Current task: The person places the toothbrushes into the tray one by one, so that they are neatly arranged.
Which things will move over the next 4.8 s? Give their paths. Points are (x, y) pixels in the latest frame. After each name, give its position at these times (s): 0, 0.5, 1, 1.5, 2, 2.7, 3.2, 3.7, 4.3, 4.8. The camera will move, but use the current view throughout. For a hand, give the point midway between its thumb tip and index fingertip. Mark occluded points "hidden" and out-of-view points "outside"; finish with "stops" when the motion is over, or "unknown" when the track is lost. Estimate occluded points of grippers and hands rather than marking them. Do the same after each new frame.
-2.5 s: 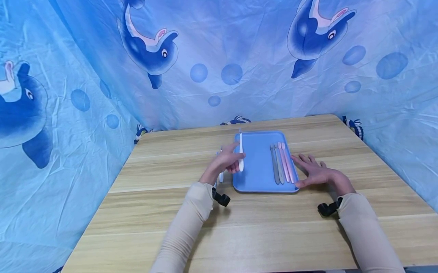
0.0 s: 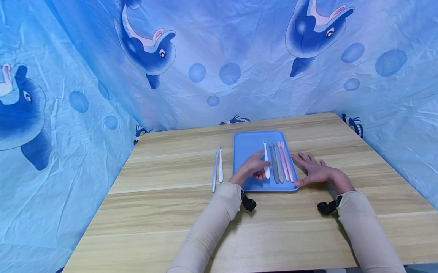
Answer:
left hand: (265, 157) (267, 160) (267, 160) (268, 160) (267, 161) (264, 153) (257, 151) (248, 149) (238, 147) (232, 148)

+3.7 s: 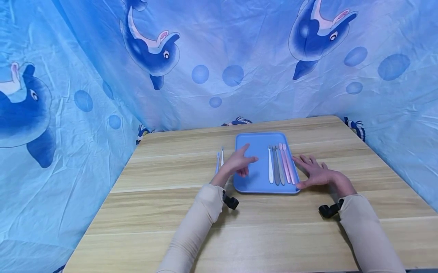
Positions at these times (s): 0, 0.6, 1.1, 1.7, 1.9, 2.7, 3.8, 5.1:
left hand: (250, 151) (240, 149) (234, 149) (226, 151) (223, 151) (215, 154) (209, 160) (213, 171)

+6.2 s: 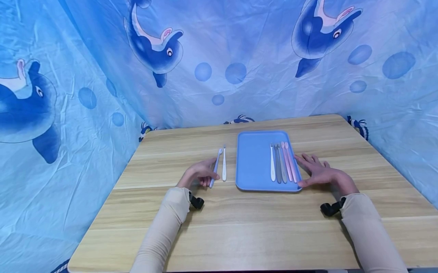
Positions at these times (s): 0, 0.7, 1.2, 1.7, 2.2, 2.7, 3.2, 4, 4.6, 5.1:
light blue toothbrush: (216, 168) (214, 162) (215, 158) (217, 157) (220, 155) (224, 153) (232, 150) (242, 150) (247, 151) (253, 151)
left hand: (214, 168) (212, 161) (212, 157) (215, 156) (218, 154) (222, 152) (230, 150) (240, 150) (246, 151) (252, 151)

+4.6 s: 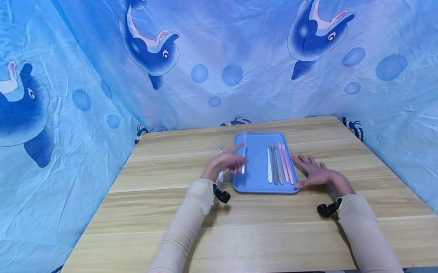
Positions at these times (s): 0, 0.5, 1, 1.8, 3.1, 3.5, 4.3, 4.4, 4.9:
light blue toothbrush: (244, 152) (250, 153) (256, 154) (261, 158) (265, 162) stops
left hand: (243, 152) (249, 153) (255, 154) (261, 158) (264, 163) stops

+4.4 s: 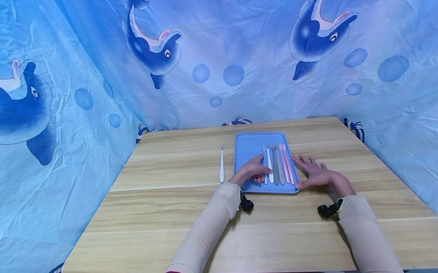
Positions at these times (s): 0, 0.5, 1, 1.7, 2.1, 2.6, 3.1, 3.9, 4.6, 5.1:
left hand: (264, 164) (264, 164) (262, 160) (253, 154) (248, 153) (238, 151) (231, 152) (223, 155) (217, 159) (217, 160)

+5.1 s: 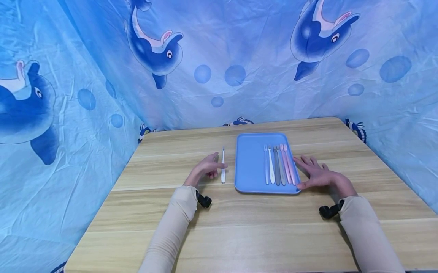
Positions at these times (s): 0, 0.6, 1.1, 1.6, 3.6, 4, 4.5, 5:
white toothbrush: (223, 165) (223, 165) (222, 165) (220, 165) (224, 155) (227, 153) (231, 151) (236, 151)
left hand: (218, 160) (219, 163) (219, 165) (219, 165) (222, 154) (225, 152) (229, 152) (235, 151)

